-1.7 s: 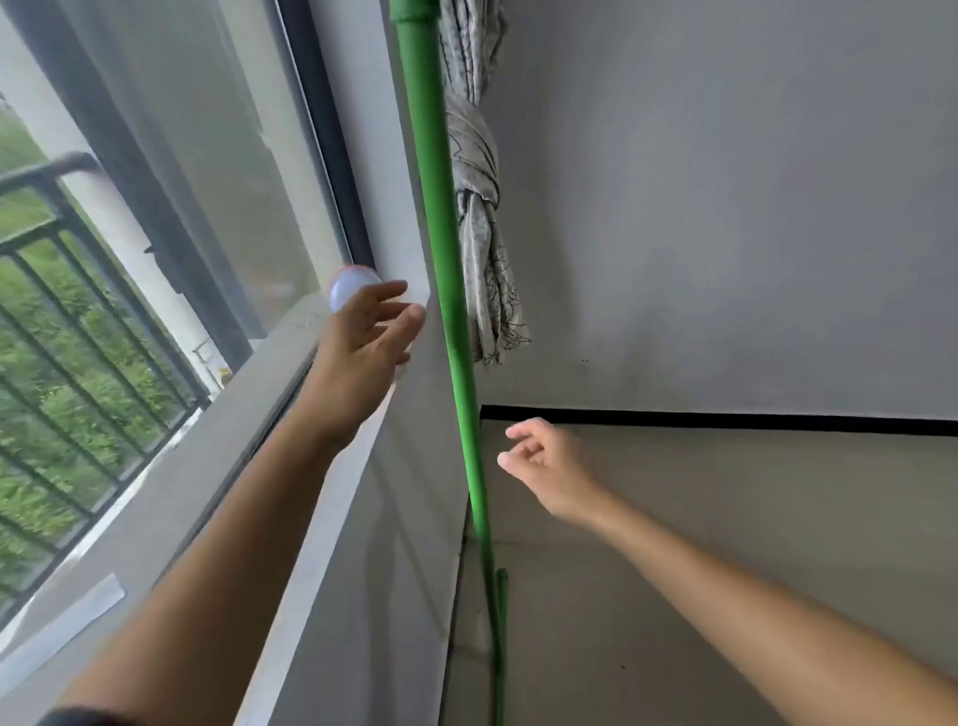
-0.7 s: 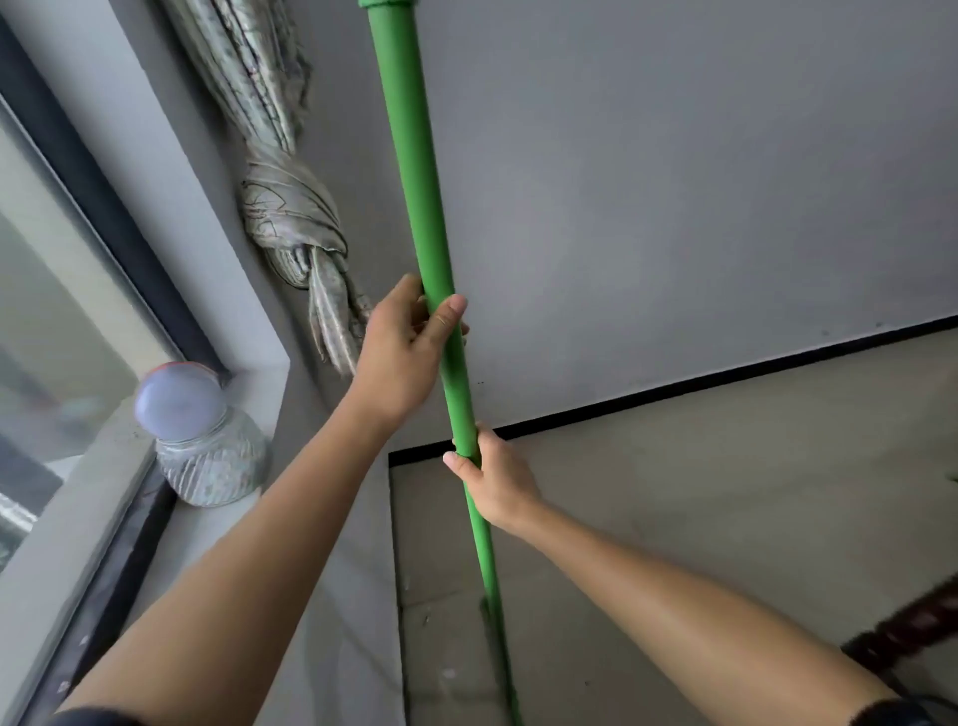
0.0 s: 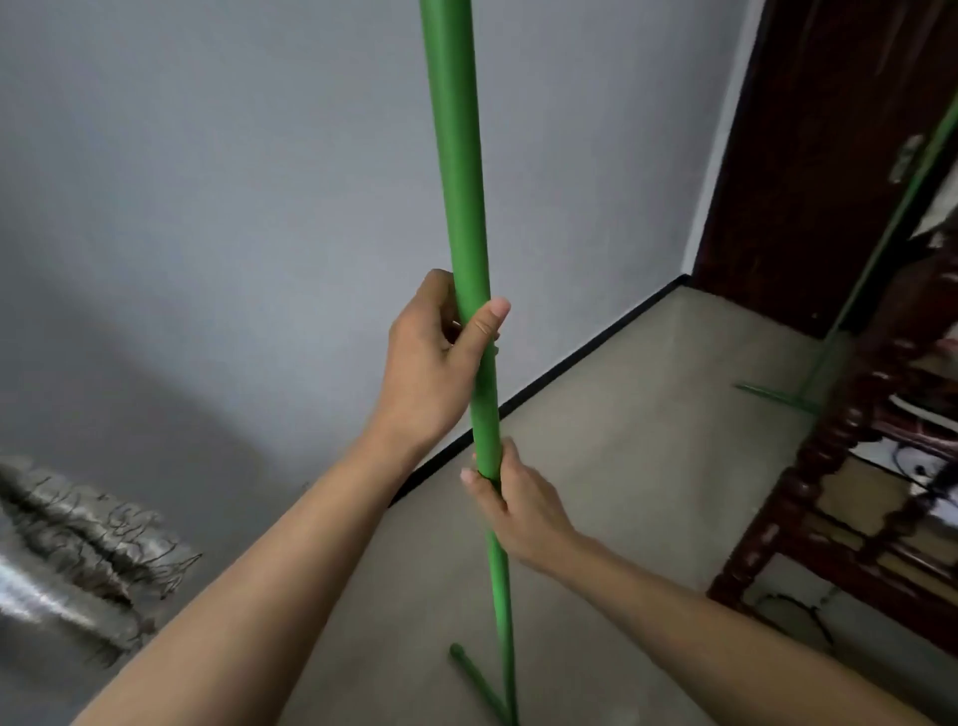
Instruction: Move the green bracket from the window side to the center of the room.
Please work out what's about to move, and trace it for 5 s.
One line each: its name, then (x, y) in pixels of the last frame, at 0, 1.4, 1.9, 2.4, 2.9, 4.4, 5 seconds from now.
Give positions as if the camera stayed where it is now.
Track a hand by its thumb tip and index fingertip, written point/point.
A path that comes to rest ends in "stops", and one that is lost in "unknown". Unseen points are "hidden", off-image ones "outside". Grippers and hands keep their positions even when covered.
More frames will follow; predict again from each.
green pipe rack (bracket): (482, 367) (665, 222) (658, 193) (685, 179) (645, 179) (572, 153) (957, 154)
left hand: (501, 294)/(470, 316) (683, 206)/(676, 190) (673, 173)/(669, 165) (699, 159)/(697, 149) (655, 149)/(651, 146) (568, 145)/(565, 145) (654, 233)/(657, 229)
right hand: (465, 466)/(479, 469) (631, 309)/(635, 304) (632, 261)/(632, 257) (650, 245)/(661, 250) (628, 246)/(628, 247) (573, 220)/(573, 223) (737, 241)/(738, 234)

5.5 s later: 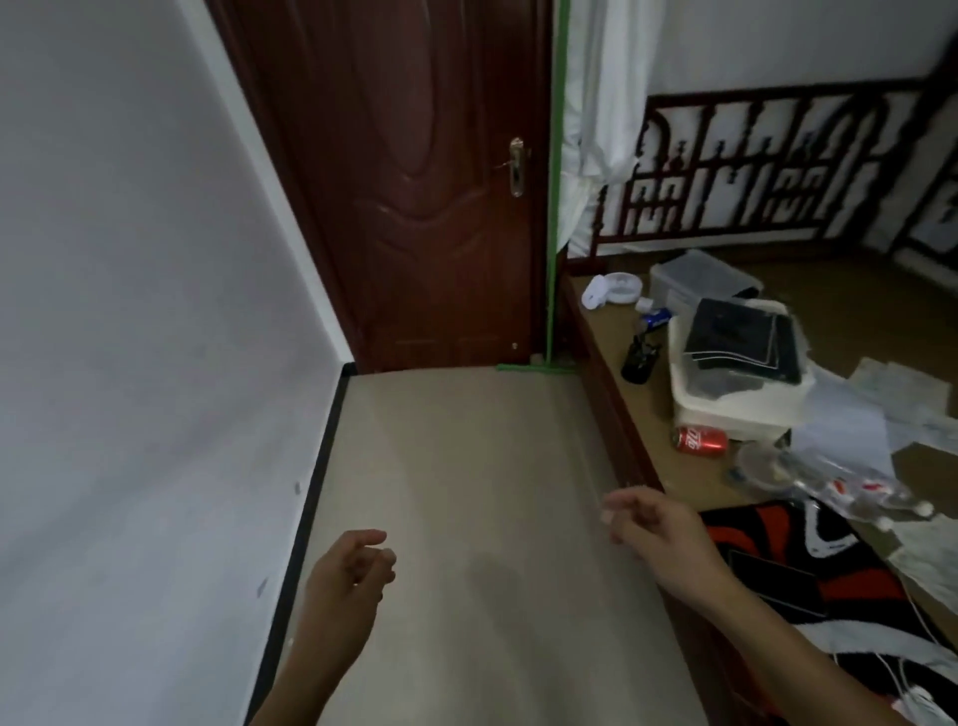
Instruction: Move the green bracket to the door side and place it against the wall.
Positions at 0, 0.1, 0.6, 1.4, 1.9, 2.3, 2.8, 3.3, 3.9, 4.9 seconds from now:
green pipe rack (bracket): (555, 165) (555, 165) (555, 165) (555, 165) (555, 165) (556, 153) (512, 148) (447, 135) (357, 144) (298, 152)
left hand: (387, 562)/(393, 546) (407, 498)/(415, 484) (494, 303)/(497, 297) (484, 195)/(487, 192) (481, 171)/(482, 170) (486, 156)/(490, 148) (499, 99)/(492, 101) (454, 79)/(445, 78) (357, 91)/(349, 92) (299, 105)/(287, 106)
right hand: (607, 525)/(604, 513) (614, 490)/(609, 478) (619, 300)/(618, 292) (571, 197)/(572, 197) (555, 156)/(559, 160) (549, 149)/(554, 153) (510, 155)/(516, 160) (453, 162)/(458, 168) (367, 171)/(371, 174) (318, 178)/(319, 183)

